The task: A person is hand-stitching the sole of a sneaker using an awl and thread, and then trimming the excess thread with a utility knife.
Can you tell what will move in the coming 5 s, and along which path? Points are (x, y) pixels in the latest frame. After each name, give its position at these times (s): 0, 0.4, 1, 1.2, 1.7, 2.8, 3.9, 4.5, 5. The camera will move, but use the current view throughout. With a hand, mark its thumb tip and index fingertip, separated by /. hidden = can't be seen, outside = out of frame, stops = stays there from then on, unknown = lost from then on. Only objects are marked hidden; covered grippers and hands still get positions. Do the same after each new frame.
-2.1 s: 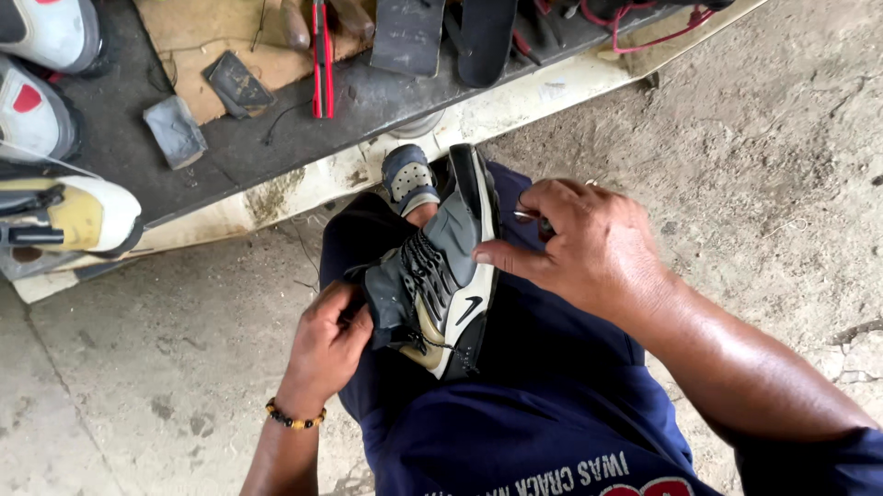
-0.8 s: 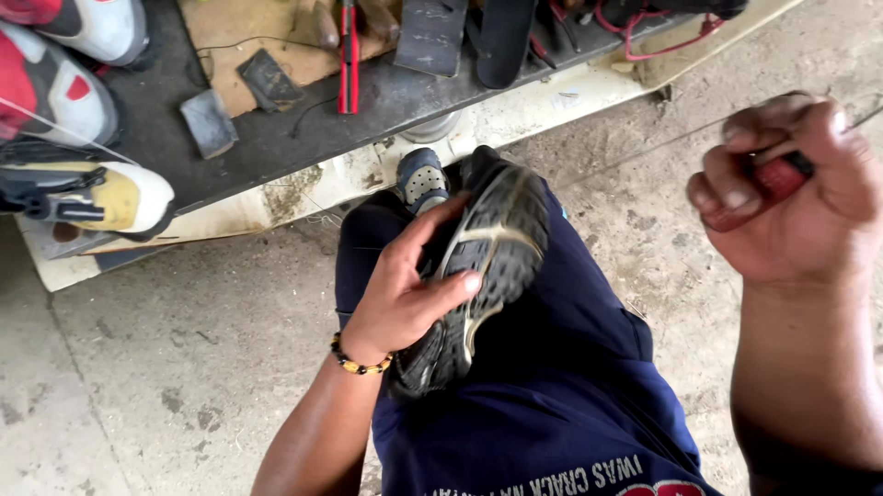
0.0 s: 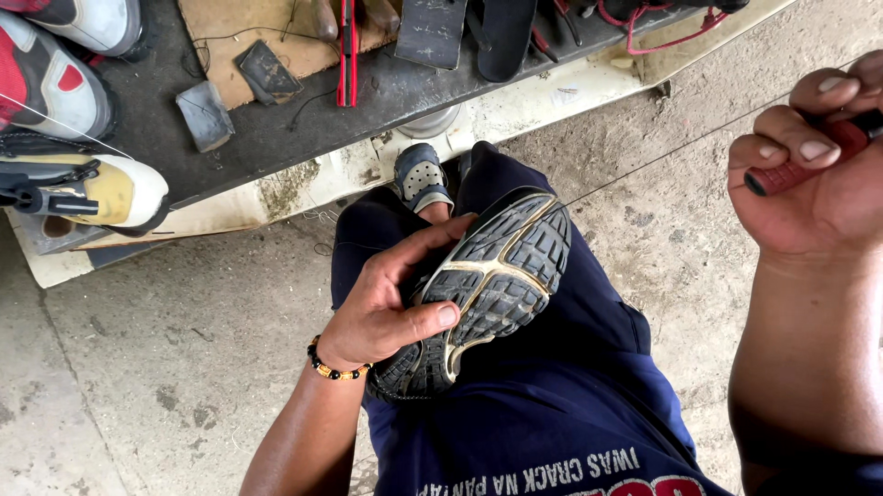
grey sneaker with black treaded sole: (472, 292) (472, 294) (478, 288) (480, 265) (462, 269) (450, 289) (449, 250) (433, 233) (439, 238)
red-handled stitching awl: (817, 153) (789, 168) (637, 232) (681, 244) (633, 262) (652, 230) (598, 117) outside outside
red utility knife: (346, 55) (346, 55) (346, 55) (346, 55) (346, 55) (346, 55) (346, 55) (346, 55) (352, 31)
dark stitching thread: (669, 152) (648, 184) (601, 222) (586, 235) (548, 266) (573, 193) hidden hidden hidden
left hand: (452, 311)/(469, 224) (448, 317)/(463, 227) (466, 306)/(485, 221) (460, 299)/(480, 215) (440, 302)/(447, 219) (407, 279)/(440, 208) (519, 242)/(505, 182) (503, 285)/(461, 166) (507, 274)/(463, 180)
right hand: outside/(871, 96) (833, 91)/(820, 84) (595, 252)/(582, 234) (627, 260)/(615, 264) (592, 279)/(573, 277) (633, 208)/(608, 203) (580, 128)/(580, 97) outside (365, 105)/(328, 101)

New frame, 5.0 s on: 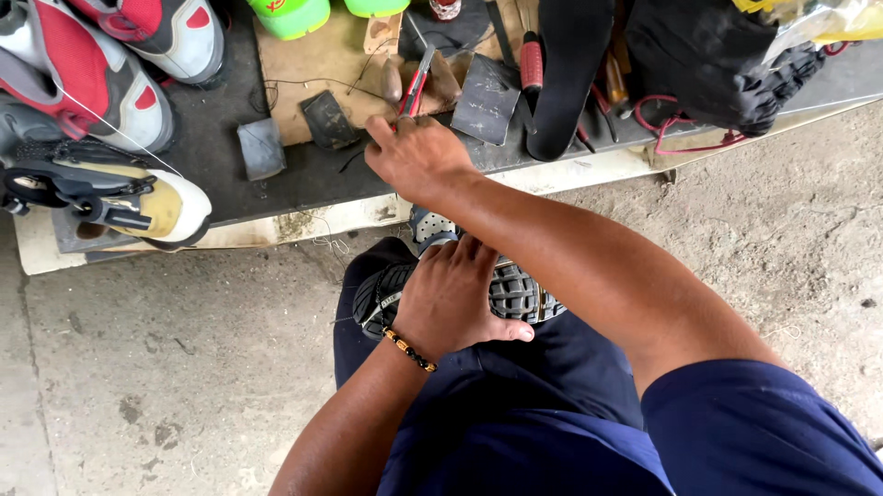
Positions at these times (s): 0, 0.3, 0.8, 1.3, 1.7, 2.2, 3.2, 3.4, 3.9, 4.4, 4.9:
grey sneaker with black treaded sole: (466, 292) (469, 286) (486, 288) (484, 289) (484, 291) (483, 295) stops
red utility knife: (414, 94) (421, 104) (648, 261) (647, 298) (641, 310) (623, 289) (610, 287) (609, 290) (619, 312) (620, 326) (613, 316)
left hand: (526, 336)/(497, 241) (527, 336)/(498, 222) (512, 348)/(512, 228) (513, 357)/(517, 229) (514, 357)/(517, 230) (512, 361)/(517, 236) (514, 363)/(517, 239) stops
right hand: (412, 158)/(378, 148) (434, 116)/(423, 86) (664, 261)/(673, 247) (612, 287)/(598, 282) (607, 295)/(595, 285) (583, 276)/(580, 264) (570, 273)/(566, 265) (573, 280)/(568, 270) (577, 298)/(573, 287) (578, 306)/(579, 297) (571, 295)/(571, 284)

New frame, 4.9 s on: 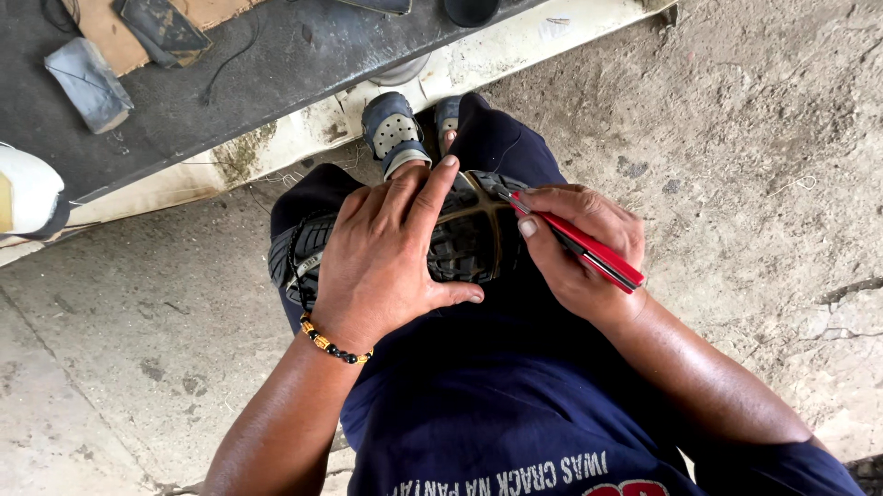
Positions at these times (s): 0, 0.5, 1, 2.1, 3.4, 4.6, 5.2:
red utility knife: (573, 240) (550, 282) (589, 224) (603, 238) (582, 252) (560, 283) (630, 224)
left hand: (476, 303)/(449, 159) (484, 301)/(458, 163) (476, 306)/(452, 162) (477, 310)/(456, 169) (474, 315)/(461, 180) (478, 314)/(463, 179) (475, 312)/(457, 170)
right hand: (523, 216)/(522, 201) (516, 238)/(511, 225) (542, 210)/(539, 195) (550, 227)/(547, 211) (529, 232)/(527, 220) (519, 248)/(516, 233) (591, 213)/(587, 190)

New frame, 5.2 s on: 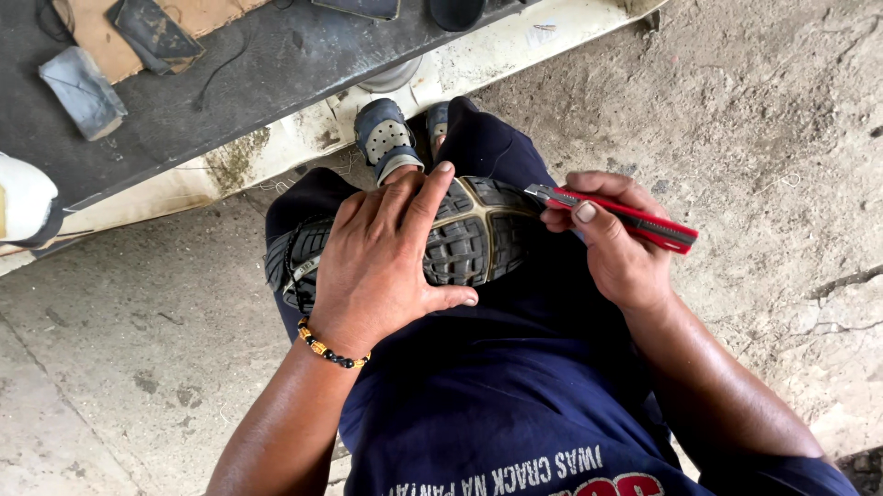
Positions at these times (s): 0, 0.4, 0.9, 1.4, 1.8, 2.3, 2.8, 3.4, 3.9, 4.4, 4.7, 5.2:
grey sneaker with black treaded sole: (414, 240) (419, 236) (428, 218) stops
red utility knife: (615, 216) (620, 205) (610, 222) (577, 245) (567, 248) (567, 256) (558, 231) (553, 236) (552, 250) (566, 258) (556, 252) (521, 288)
left hand: (468, 307)/(446, 166) (469, 311)/(448, 161) (424, 288)/(468, 164) (436, 284)/(463, 164) (439, 284)/(463, 164) (454, 282)/(463, 167) (458, 277)/(460, 164) (459, 275)/(460, 166) (446, 278)/(464, 175) (448, 282)/(465, 172) (450, 276)/(464, 169) (453, 266)/(467, 170)
right hand: (578, 206)/(574, 185) (594, 195)/(581, 178) (582, 218)/(567, 197) (533, 238)/(526, 225) (519, 238)/(513, 227) (518, 242)/(515, 230) (509, 219)/(505, 207) (506, 221)/(502, 208) (507, 237)/(497, 228) (516, 243)/(509, 234) (505, 231)/(501, 222) (490, 245)/(480, 241)

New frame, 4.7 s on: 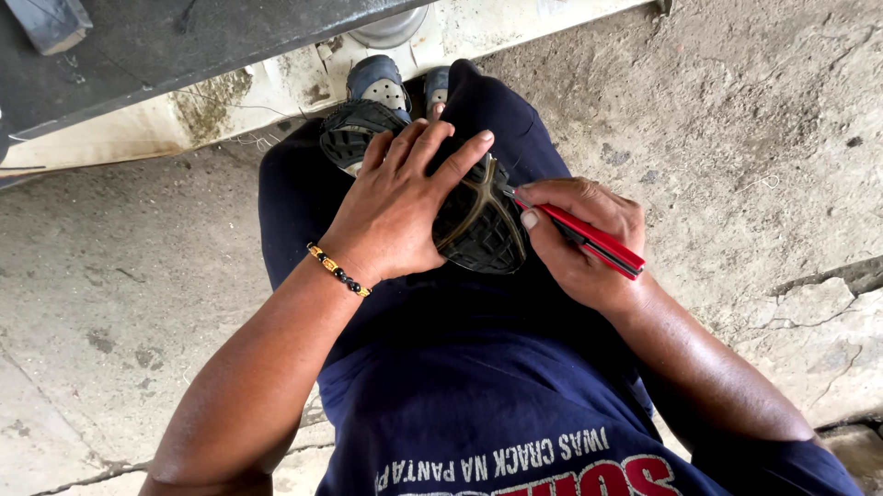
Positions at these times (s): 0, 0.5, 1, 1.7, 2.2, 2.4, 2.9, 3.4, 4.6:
red utility knife: (579, 234) (541, 270) (594, 216) (582, 228) (586, 241) (573, 244) (590, 263) (595, 229) (608, 254)
right hand: (527, 208)/(523, 198) (512, 222)/(504, 216) (544, 203)/(540, 188) (532, 214)/(527, 204) (534, 218)/(530, 206) (522, 219)/(519, 210) (541, 239)/(536, 226) (547, 211)/(544, 196) (558, 236)/(553, 224)

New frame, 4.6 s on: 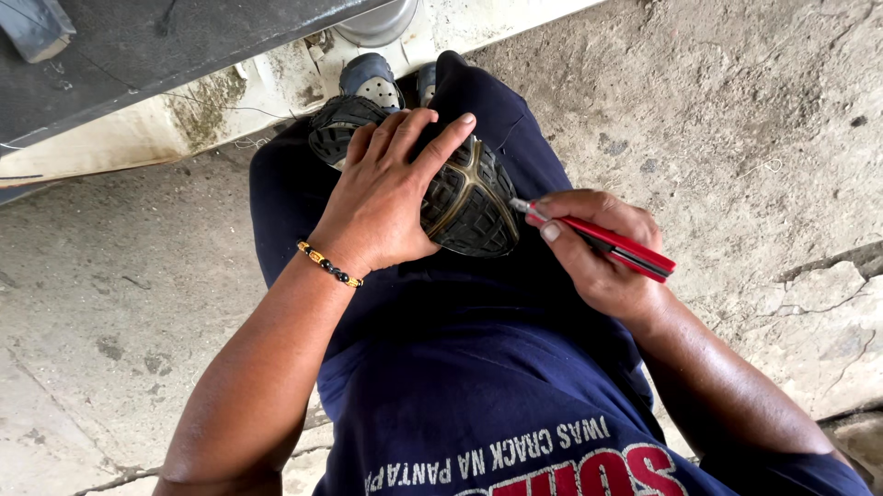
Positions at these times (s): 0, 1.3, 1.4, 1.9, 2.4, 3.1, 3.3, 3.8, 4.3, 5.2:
red utility knife: (596, 238) (587, 204) (582, 201) (588, 213) (591, 210) (593, 227) (598, 226) (581, 211) (596, 228) (548, 276)
right hand: (546, 222)/(540, 210) (538, 194)/(532, 181) (534, 192)/(530, 178) (538, 207)/(533, 195) (544, 199)/(535, 185) (544, 214)/(537, 203) (550, 212)/(542, 201) (533, 202)/(529, 191) (549, 216)/(543, 204) (521, 231)/(513, 220)

